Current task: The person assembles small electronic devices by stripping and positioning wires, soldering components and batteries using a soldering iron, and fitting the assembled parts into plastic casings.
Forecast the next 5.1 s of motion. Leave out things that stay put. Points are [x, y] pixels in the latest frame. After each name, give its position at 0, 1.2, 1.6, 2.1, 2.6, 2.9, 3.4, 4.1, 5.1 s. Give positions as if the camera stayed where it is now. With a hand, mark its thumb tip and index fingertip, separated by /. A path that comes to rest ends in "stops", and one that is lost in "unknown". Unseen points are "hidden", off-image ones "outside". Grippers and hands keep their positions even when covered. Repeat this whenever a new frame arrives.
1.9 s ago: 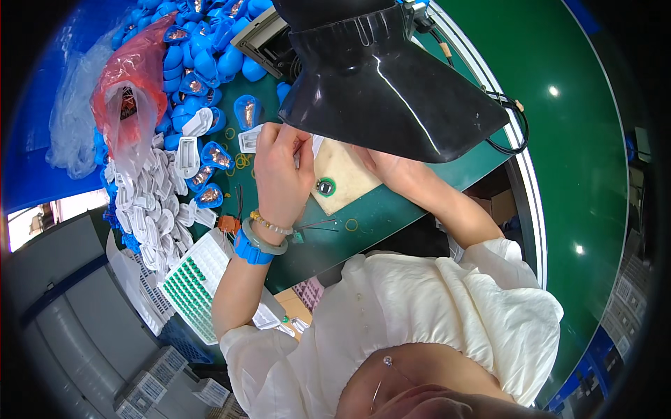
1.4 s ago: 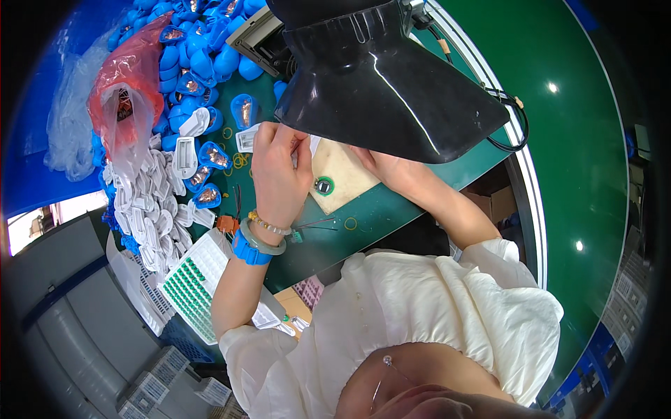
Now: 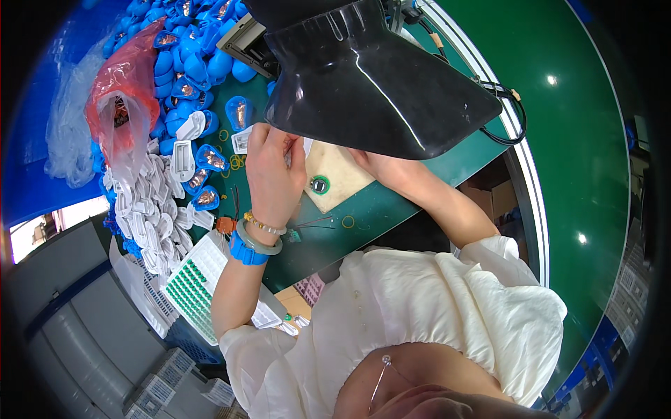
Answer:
white plastic casing with wired boards: [306, 147] [307, 147] [303, 142] [298, 136] [291, 144] [280, 160] [285, 342] [288, 359] [287, 361]
pink thread snips: hidden hidden hidden [372, 134] [346, 139] [330, 142] [342, 147] [351, 141] [351, 141]
left hand: [297, 143]/[298, 132] [297, 141]/[296, 131] [298, 140]/[297, 132] [308, 139]/[288, 123] [302, 151]/[282, 141] [297, 162]/[271, 158] [294, 327]/[280, 331] [292, 350]/[287, 355] [203, 225]/[195, 221]
right hand: [346, 137]/[342, 119] [343, 133]/[338, 118] [341, 132]/[337, 115] [359, 126]/[357, 116] [361, 130]/[360, 123] [346, 147]/[339, 134] [349, 206]/[341, 208] [284, 369]/[278, 367] outside

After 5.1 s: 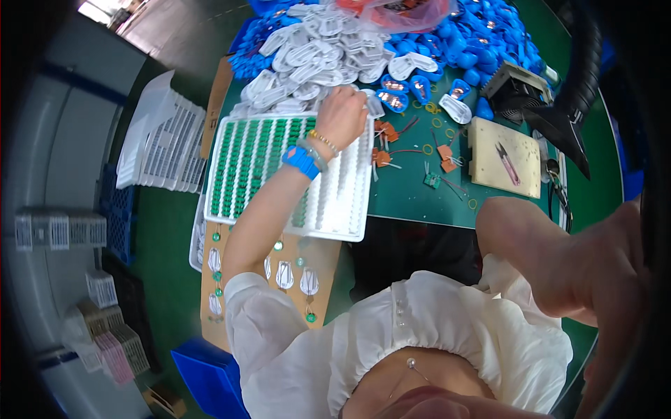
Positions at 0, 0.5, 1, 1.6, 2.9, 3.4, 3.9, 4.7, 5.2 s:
white plastic casing: [373, 105] [373, 105] [379, 93] [487, 133] stops
round green circuit board: hidden hidden hidden [293, 163] [493, 176] stops
orange and green wired circuit board: [431, 180] [431, 180] [431, 180] [431, 180] [431, 180] [431, 180] [437, 176] [433, 207] [447, 204]
left hand: [363, 113]/[360, 105] [364, 106]/[356, 89] [296, 167]/[299, 162] [283, 165]/[283, 163] [459, 198]/[458, 198] [422, 219]/[423, 205] [421, 205]/[411, 188] [437, 205]/[435, 202] [435, 210]/[430, 190]
right hand: [633, 287]/[622, 264] [440, 118]/[436, 111] [385, 102]/[382, 94] [503, 143]/[498, 135] [487, 186]/[491, 171] [439, 184]/[440, 179] [442, 183]/[440, 176] [449, 200]/[446, 197] [459, 198]/[456, 197]

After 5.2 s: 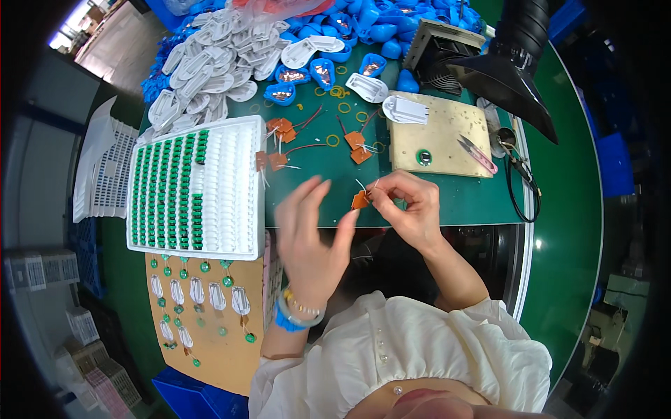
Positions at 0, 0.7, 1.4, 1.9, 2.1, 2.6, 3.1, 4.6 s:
orange and green wired circuit board: [361, 200] [371, 198] [380, 180] [387, 179] [395, 179] hidden hidden hidden
black soldering iron: [520, 168] [520, 168] [518, 175] [510, 186] [485, 190] [474, 188] stops
left hand: [339, 211]/[325, 188] [382, 201]/[380, 197] [389, 180]/[387, 178] [395, 172]/[394, 173] [400, 176]/[400, 175] stops
right hand: [375, 191]/[372, 190] [408, 185]/[412, 178] [533, 189]/[519, 184] [527, 189]/[519, 182] [502, 192]/[496, 183] [491, 190]/[485, 181] [489, 186]/[483, 178] [493, 192]/[486, 181]

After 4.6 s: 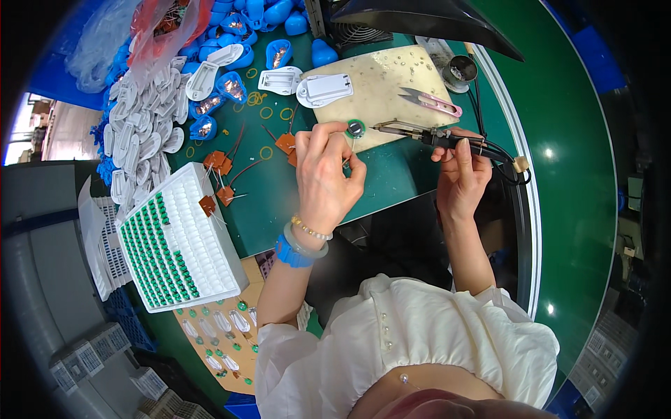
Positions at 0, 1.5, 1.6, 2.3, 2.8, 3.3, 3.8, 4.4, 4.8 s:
round green circuit board: [355, 129] [342, 144] [342, 144] [343, 135] [345, 134] hidden hidden [341, 135] [341, 135]
black soldering iron: [445, 139] [371, 148] [371, 147] [428, 148] [419, 146] [437, 139] [435, 140] [428, 134] [443, 137]
right hand: [466, 141]/[455, 130] [354, 152]/[363, 133] [353, 152]/[362, 133] [436, 145]/[433, 138] [429, 142]/[426, 137] [450, 137]/[443, 128] [447, 138]/[442, 129] [462, 138]/[455, 126] [459, 133]/[454, 123]

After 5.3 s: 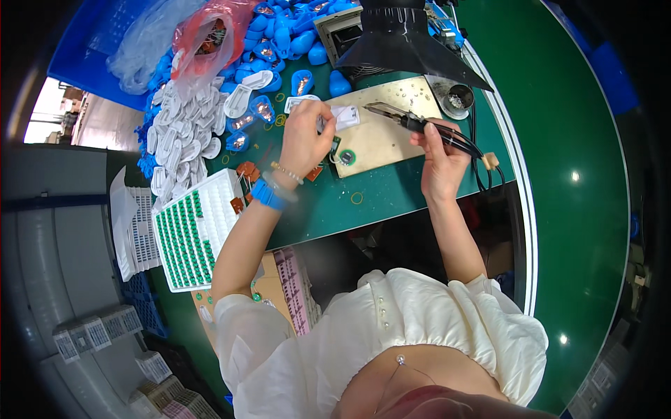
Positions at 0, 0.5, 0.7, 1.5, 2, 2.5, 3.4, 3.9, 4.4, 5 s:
left hand: [332, 120]/[327, 117] [336, 131]/[331, 128] [338, 129]/[333, 127] [339, 127]/[335, 126] [337, 128]/[334, 127] [335, 127]/[334, 125] [337, 130]/[334, 129] [348, 129]/[345, 123] [348, 134]/[345, 129] [342, 134]/[338, 134]

